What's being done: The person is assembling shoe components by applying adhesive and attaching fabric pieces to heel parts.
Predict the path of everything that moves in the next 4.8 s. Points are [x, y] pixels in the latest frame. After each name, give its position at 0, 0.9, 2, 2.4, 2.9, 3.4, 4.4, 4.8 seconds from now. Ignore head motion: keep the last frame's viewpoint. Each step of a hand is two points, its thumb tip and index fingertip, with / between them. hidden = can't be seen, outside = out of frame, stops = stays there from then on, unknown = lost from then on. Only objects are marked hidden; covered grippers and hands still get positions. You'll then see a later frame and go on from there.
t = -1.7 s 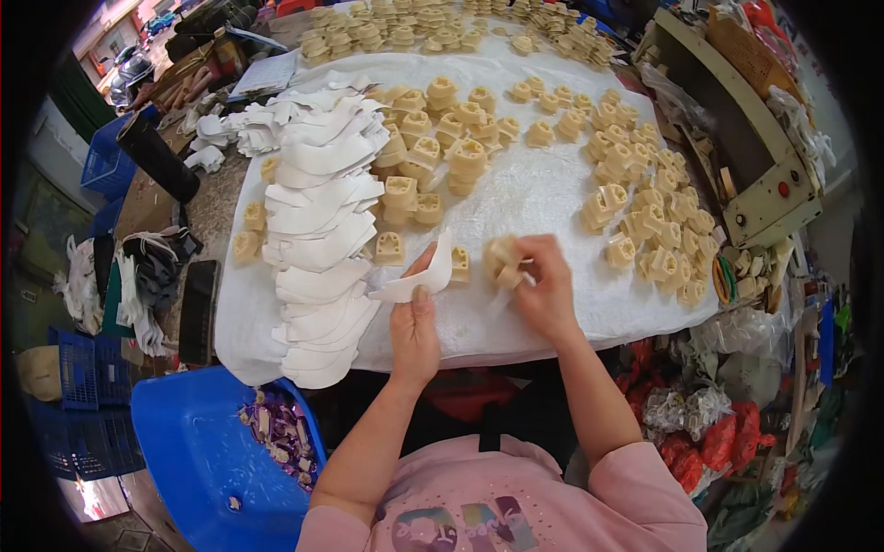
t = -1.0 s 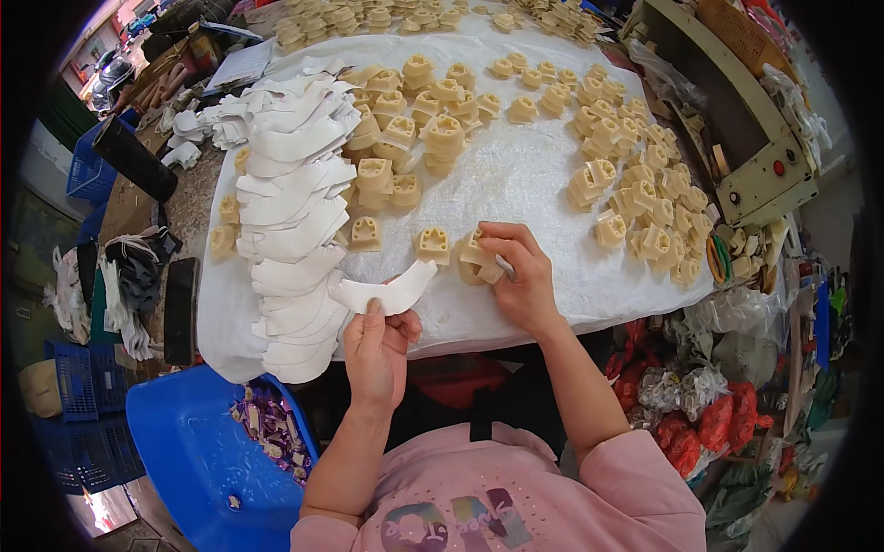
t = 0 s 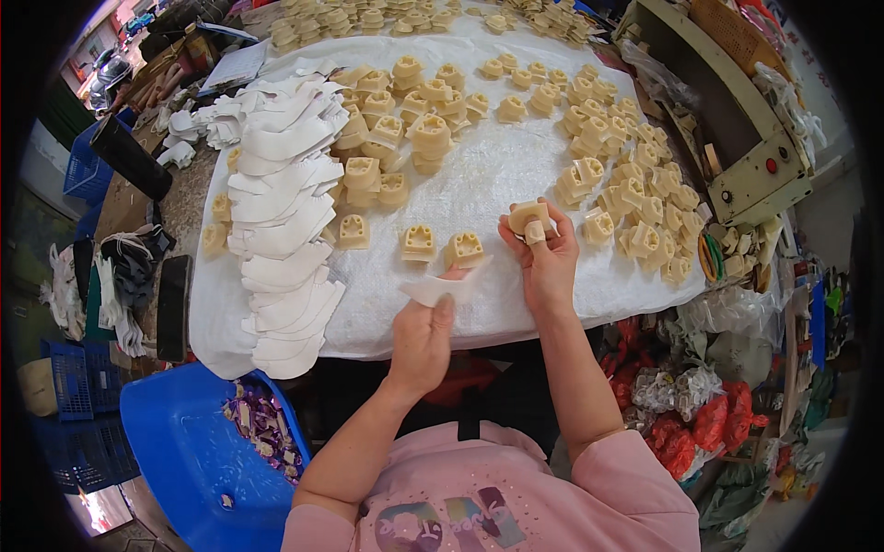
beige plastic heel block: [526, 218] [404, 364] [409, 341] [410, 344] [418, 368] [373, 341] [426, 355] [434, 379]
purple foil strip with white backing: [442, 288] [368, 342] [390, 344] [401, 345] [410, 364] [382, 325] [410, 365] [421, 379]
left hand: [449, 296]/[460, 276] [365, 356]/[396, 325] [383, 351]/[389, 341] [393, 362]/[394, 341] [420, 362]/[407, 366] [373, 360]/[371, 354] [418, 366]/[419, 368] [427, 384]/[413, 390]
right hand: [530, 219]/[531, 202] [412, 358]/[408, 346] [435, 357]/[426, 354] [430, 351]/[422, 348] [419, 384]/[419, 373] [417, 392]/[408, 361] [445, 355]/[429, 342] [438, 375]/[421, 344]

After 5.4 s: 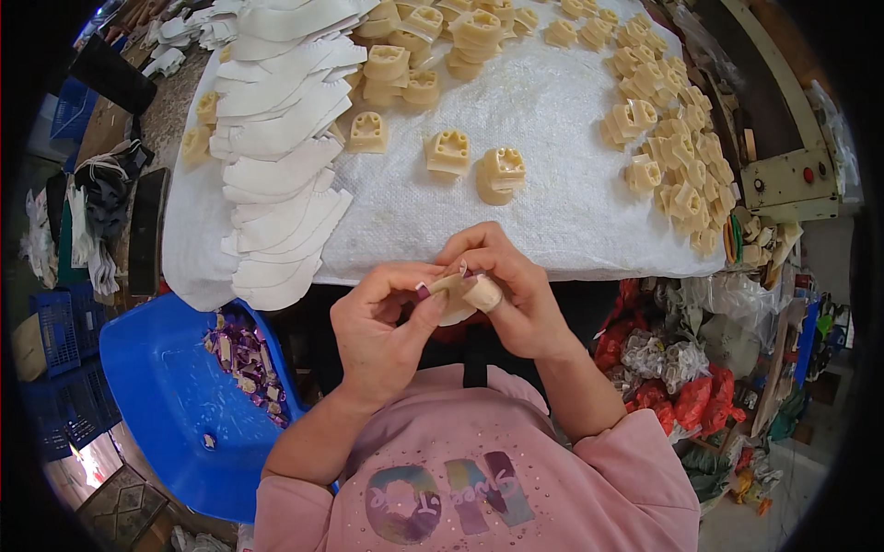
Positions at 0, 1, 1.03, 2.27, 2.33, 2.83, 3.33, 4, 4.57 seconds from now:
beige plastic heel block: [453, 298] [471, 271] [470, 276] [433, 286] [435, 281] [430, 268] [449, 296] [443, 287] [430, 277]
purple foil strip with white backing: [428, 290] [451, 269] [450, 279] [421, 278] [423, 275] [424, 258] [433, 314] [434, 264] [427, 250]
left hand: [440, 295]/[431, 278] [446, 320]/[450, 277] [438, 320]/[445, 264] [422, 282]/[409, 227] [425, 280]/[413, 223] [463, 309]/[389, 206] [439, 304]/[442, 254] [470, 284]/[431, 263] [450, 273]/[412, 259]
right hand: [460, 292]/[449, 269] [469, 299]/[473, 230] [470, 296]/[479, 227] [448, 302]/[421, 261] [449, 299]/[427, 256] [426, 290]/[442, 255] [466, 256]/[455, 269] [462, 252]/[439, 250] [452, 254]/[431, 242]

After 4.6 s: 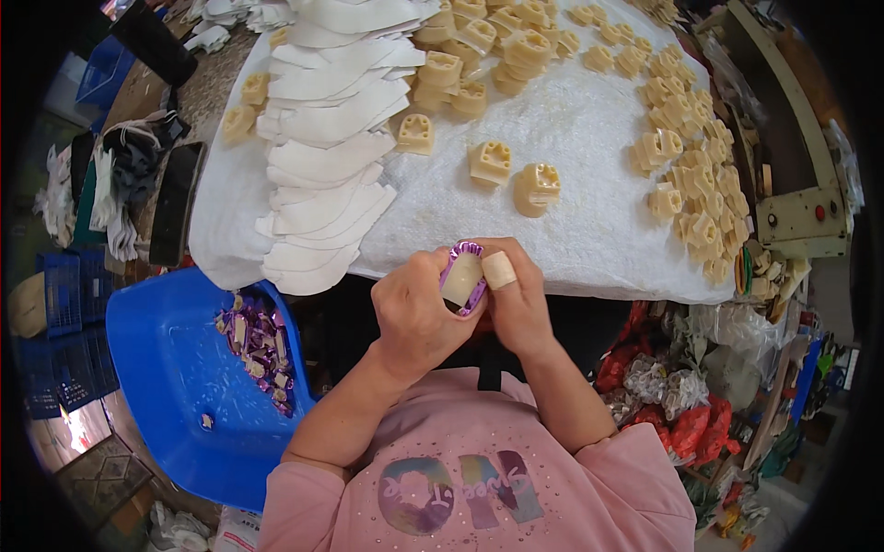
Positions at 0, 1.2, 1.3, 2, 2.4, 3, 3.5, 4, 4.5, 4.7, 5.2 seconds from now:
beige plastic heel block: [540, 182] [540, 182] [540, 182] [540, 182] [540, 182] [536, 190] [588, 178] [479, 282] [476, 288] [465, 283] [462, 268]
purple foil strip with white backing: hidden hidden hidden [322, 162] [457, 140] [490, 248] [495, 217] [426, 248] [430, 266] [420, 269] [436, 271]
left hand: [481, 277]/[450, 259] [251, 296]/[233, 279] [259, 283]/[242, 263] [311, 232]/[313, 205] [328, 231]/[321, 196] [482, 242]/[502, 240] [498, 220]/[516, 216] [420, 258]/[459, 229] [430, 280]/[467, 249] [420, 286]/[452, 250] [430, 277]/[437, 262]
right hand: [486, 258]/[465, 245] [366, 171]/[338, 152] [355, 171]/[329, 153] [351, 173]/[330, 169] [511, 132]/[535, 119] [550, 210]/[535, 174] [590, 184]/[591, 155] [486, 278]/[499, 255] [482, 282]/[494, 270] [473, 280]/[482, 262] [488, 289]/[481, 279]

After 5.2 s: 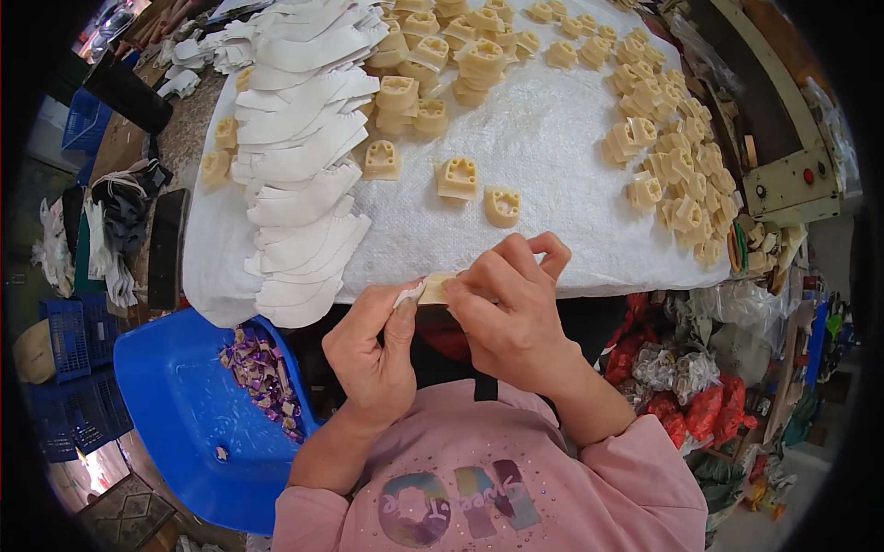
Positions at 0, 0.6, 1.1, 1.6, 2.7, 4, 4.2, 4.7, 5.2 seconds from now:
beige plastic heel block: [438, 288] [453, 306] [450, 307] [440, 314] [462, 333] [452, 305] [458, 300] [442, 317] [452, 333]
purple foil strip with white backing: [412, 294] [440, 310] [434, 303] [455, 288] [440, 332] [463, 297] [440, 304] [430, 297] [434, 320]
left hand: [406, 301]/[413, 285] [439, 315]/[433, 296] [453, 322]/[444, 321] [422, 326]/[426, 328] [447, 342]/[446, 346] [447, 312]/[434, 307] [455, 323]/[452, 318] [435, 316]/[432, 257] [441, 336]/[434, 261]
right hand: [466, 306]/[456, 298] [452, 322]/[453, 305] [455, 324]/[458, 311] [482, 302]/[468, 283] [463, 335]/[446, 287] [487, 308]/[475, 281] [465, 313]/[448, 264] [442, 326]/[441, 280] [438, 311]/[427, 315]

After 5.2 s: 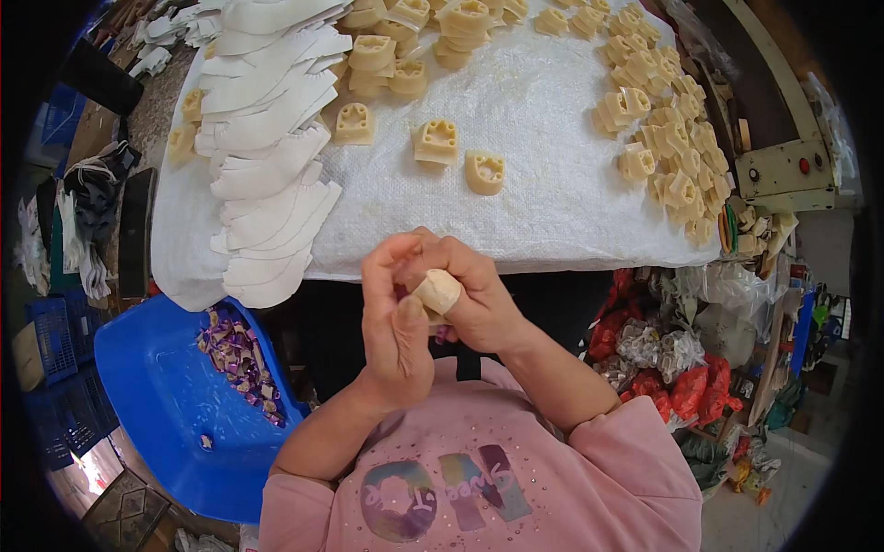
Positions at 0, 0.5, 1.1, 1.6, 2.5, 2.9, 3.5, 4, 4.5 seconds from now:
beige plastic heel block: [430, 309] [409, 279] [406, 270] [430, 293] [428, 282] [398, 268] [393, 272] [227, 374] hidden
purple foil strip with white backing: [410, 295] [401, 272] [401, 259] [413, 314] [429, 251] [413, 255] [389, 262] [228, 376] hidden
left hand: [416, 313]/[409, 230] [400, 277]/[403, 228] [451, 317]/[392, 220] [418, 306]/[422, 257] [453, 282]/[410, 264] [428, 274]/[398, 255] [389, 292]/[381, 267] [229, 361]/[219, 350] [288, 260]/[286, 230]
right hand: [414, 286]/[403, 290] [426, 289]/[398, 254] [410, 286]/[419, 260] [442, 259]/[439, 268] [461, 249]/[420, 242] [466, 246]/[422, 230] [386, 286]/[405, 266] [344, 172]/[313, 157] [316, 160]/[310, 152]

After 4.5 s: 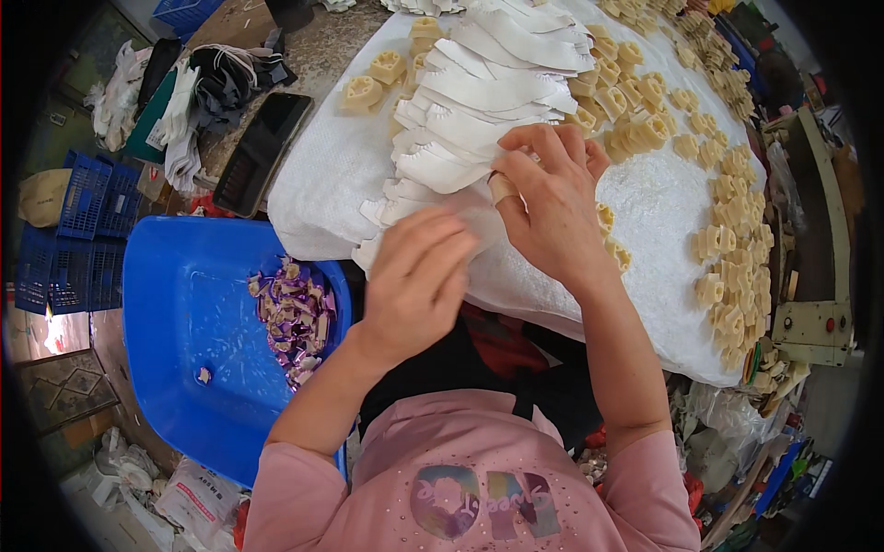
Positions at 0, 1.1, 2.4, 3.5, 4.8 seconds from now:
beige plastic heel block: [619, 257] [619, 258] [594, 339] [566, 312] [558, 309]
purple foil strip with white backing: [463, 192] [523, 244] [550, 298] [545, 310] [575, 287]
left hand: [446, 260]/[469, 236] [513, 262]/[540, 255] [533, 321]/[560, 289] [545, 319]/[558, 299] [526, 319]/[554, 320]
right hand: [511, 188]/[509, 178] [611, 262]/[631, 237] [579, 334]/[617, 329] [569, 341]/[573, 324] [567, 352]/[586, 331]

